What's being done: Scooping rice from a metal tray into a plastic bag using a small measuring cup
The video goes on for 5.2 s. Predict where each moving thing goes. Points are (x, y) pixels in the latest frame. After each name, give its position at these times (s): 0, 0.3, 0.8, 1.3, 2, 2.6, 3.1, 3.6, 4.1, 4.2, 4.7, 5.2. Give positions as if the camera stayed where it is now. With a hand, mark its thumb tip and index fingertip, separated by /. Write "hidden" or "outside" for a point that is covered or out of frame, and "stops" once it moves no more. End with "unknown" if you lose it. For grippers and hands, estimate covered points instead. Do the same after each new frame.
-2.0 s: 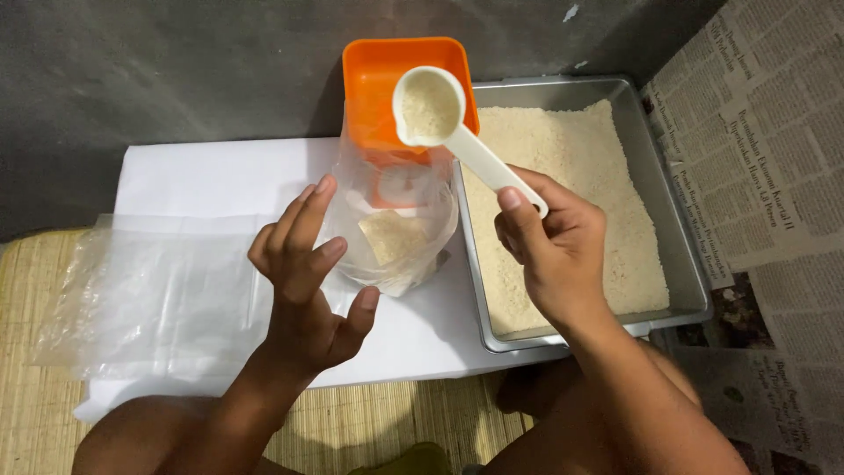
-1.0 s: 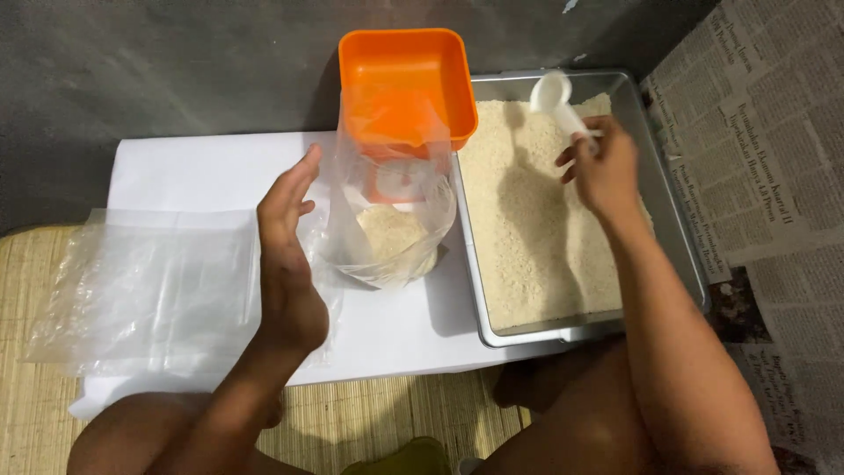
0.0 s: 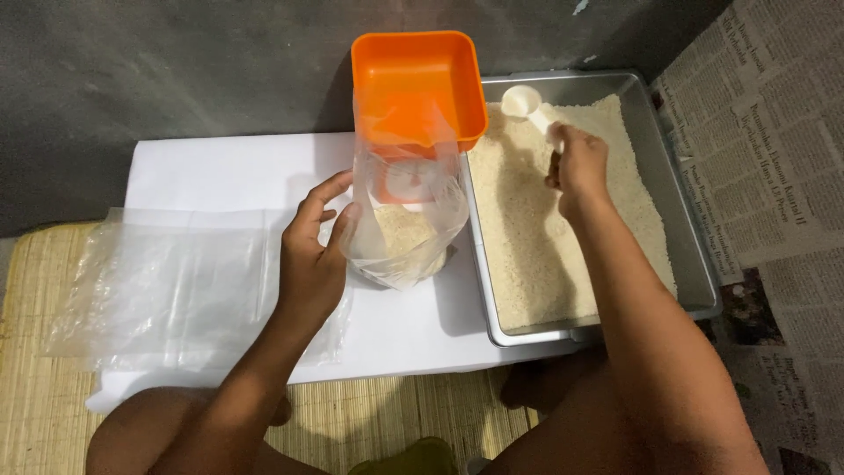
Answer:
white measuring cup: (531, 112) (567, 66) (459, 68) (437, 102) (421, 113) (618, 100) (590, 136) (611, 134) (603, 139) (605, 138) (624, 135) (620, 100)
left hand: (355, 205)/(356, 174) (355, 209)/(355, 195) (345, 210)/(344, 201) (338, 202)/(344, 196) (339, 202)/(343, 194) (351, 206)/(348, 194) (350, 197)/(347, 188) (348, 195)/(347, 188) (347, 196)/(346, 188) (345, 196)/(345, 188) (343, 198)/(345, 189) (346, 206)/(344, 196)
right hand: (557, 128)/(552, 141) (599, 93)/(587, 105) (517, 100)/(515, 105) (496, 131)/(486, 133) (490, 150)/(477, 139) (650, 134)/(645, 119) (624, 148)/(615, 156) (646, 148)/(641, 162) (635, 153)/(628, 168) (637, 154)/(633, 169) (650, 159)/(660, 166) (634, 134)/(653, 122)

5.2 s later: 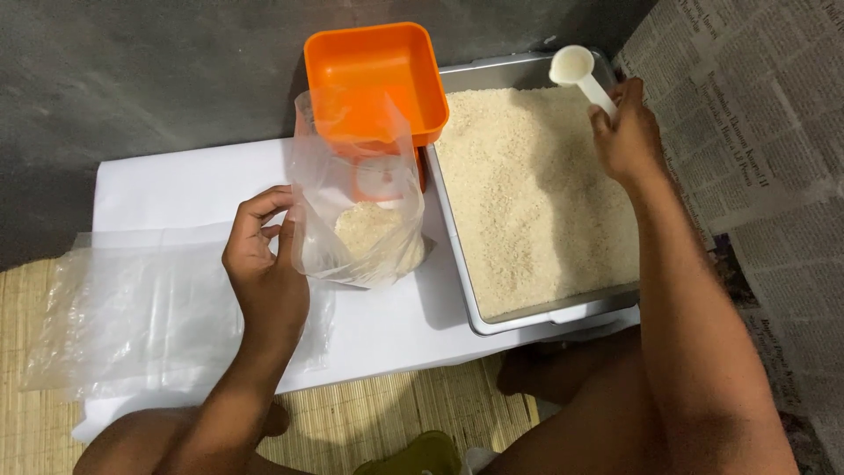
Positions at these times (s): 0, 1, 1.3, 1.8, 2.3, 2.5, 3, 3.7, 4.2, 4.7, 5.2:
white measuring cup: (580, 77) (399, 122) (417, 120) (442, 90) (608, 94) (610, 117) (594, 174) (585, 177) (594, 105) (434, 109) (420, 127)
left hand: (302, 214)/(300, 204) (311, 216)/(307, 207) (312, 215)/(308, 207) (310, 216)/(307, 207) (279, 289)/(254, 282) (434, 364)/(438, 371) (473, 320)/(486, 276) (475, 300)/(478, 255) (483, 327)/(492, 277) (436, 335)/(451, 326) (360, 300)/(373, 295)
right hand: (597, 110)/(615, 96) (459, 141)/(457, 113) (483, 131)/(477, 114) (519, 101)/(510, 96) (618, 126)/(628, 97) (619, 139)/(630, 120) (612, 200)/(618, 188) (606, 180)/(610, 209) (617, 138)/(612, 125) (475, 141)/(474, 97) (469, 141)/(457, 105)

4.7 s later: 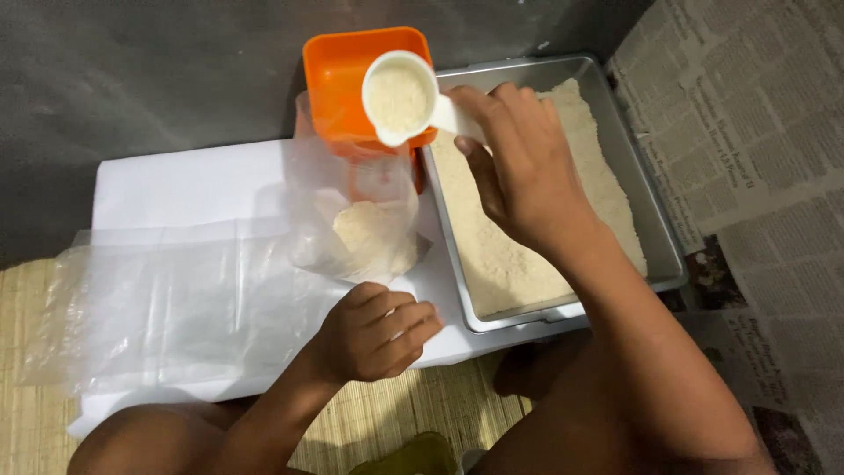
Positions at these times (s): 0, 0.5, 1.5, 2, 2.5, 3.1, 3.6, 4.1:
white measuring cup: (418, 104) (406, 123) (408, 135) (406, 140) (422, 144) (557, 112) (596, 138) (558, 154)
left hand: (423, 329)/(437, 320) (346, 293)/(359, 288) (360, 300)/(365, 284) (360, 298)/(364, 282) (353, 272)/(368, 287) (461, 347)/(474, 315) (465, 301)/(461, 243) (466, 307)/(459, 244)
right hand: (459, 136)/(456, 92) (454, 137)/(441, 101) (453, 128)/(442, 108) (446, 128)/(439, 111) (448, 124)/(457, 124) (580, 142)/(582, 103) (613, 154)/(620, 137) (580, 149)/(574, 154)

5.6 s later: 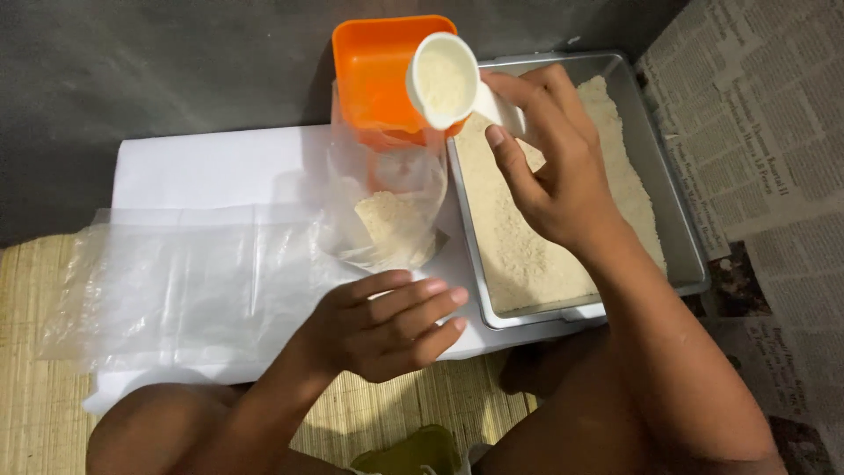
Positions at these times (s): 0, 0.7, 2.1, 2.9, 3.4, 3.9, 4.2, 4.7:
white measuring cup: (462, 90) (451, 100) (536, 150) (541, 157) stops
clear plastic bag with rice: (388, 201) (388, 201) (388, 201) (388, 201) (369, 204) (369, 207) (367, 224) (350, 215)
left hand: (453, 315)/(458, 321) (377, 269)/(390, 255) (318, 271)/(326, 259) (394, 302)/(364, 270) (367, 288)/(357, 253) (352, 258)/(339, 214) (327, 237)/(339, 209) (328, 229)/(348, 204)
right hand: (492, 129)/(481, 79) (487, 112)/(473, 84) (546, 170)/(544, 135) (429, 294)/(443, 239) (435, 296)/(425, 274) (419, 240)/(416, 224) (422, 229)/(395, 206) (421, 246)/(405, 220)

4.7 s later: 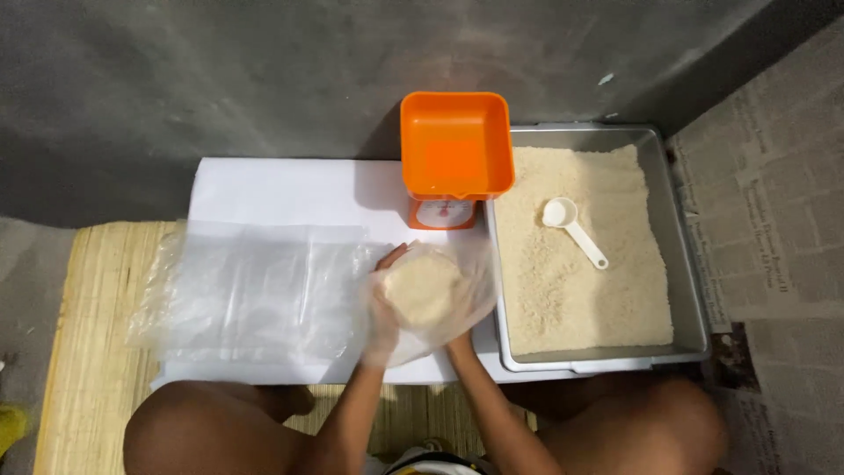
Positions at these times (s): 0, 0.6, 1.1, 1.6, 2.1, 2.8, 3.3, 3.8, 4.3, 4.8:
clear plastic bag with rice: (426, 290) (439, 278) (453, 275) (449, 286) (452, 282) (468, 177) (476, 80) (476, 92) stops
left hand: (384, 270)/(402, 247) (406, 245)/(422, 241) (406, 264)/(423, 253) (396, 299)/(406, 267) (421, 333)/(406, 267) (422, 247)/(400, 159) (448, 152)/(424, 72) (460, 173)/(410, 79) (357, 142)/(379, 118) (424, 205)/(416, 165)
right hand: (465, 301)/(452, 272) (467, 294)/(464, 270) (467, 287)/(460, 268) (469, 304)/(471, 278) (429, 328)/(470, 283) (451, 257)/(486, 188) (465, 160)/(501, 83) (472, 182)/(526, 85) (577, 129)/(541, 107) (556, 130)/(501, 134)

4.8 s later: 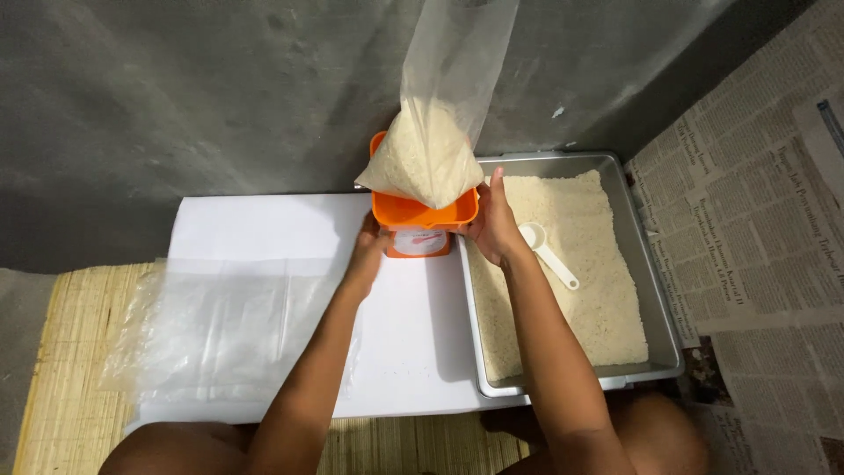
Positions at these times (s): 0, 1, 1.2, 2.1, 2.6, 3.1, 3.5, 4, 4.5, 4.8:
clear plastic bag with rice: (430, 139) (430, 139) (430, 139) (419, 143) (417, 146) (436, 270) (419, 292) (414, 310) (401, 352) (399, 344)
left hand: (392, 240)/(383, 203) (407, 251)/(393, 221) (395, 254)/(381, 219) (390, 215)/(354, 151) (393, 210)/(367, 170) (381, 322)/(365, 263) (380, 340)/(380, 282) (361, 332)/(374, 285) (364, 294)/(409, 287) (362, 299)/(383, 305)
right hand: (506, 167)/(460, 171) (501, 166)/(457, 170) (505, 165)/(464, 164) (428, 230)/(454, 147) (421, 218)/(441, 153) (436, 312)/(437, 245) (433, 331)/(424, 280) (450, 338)/(443, 309) (479, 276)/(441, 272) (476, 297)/(464, 307)

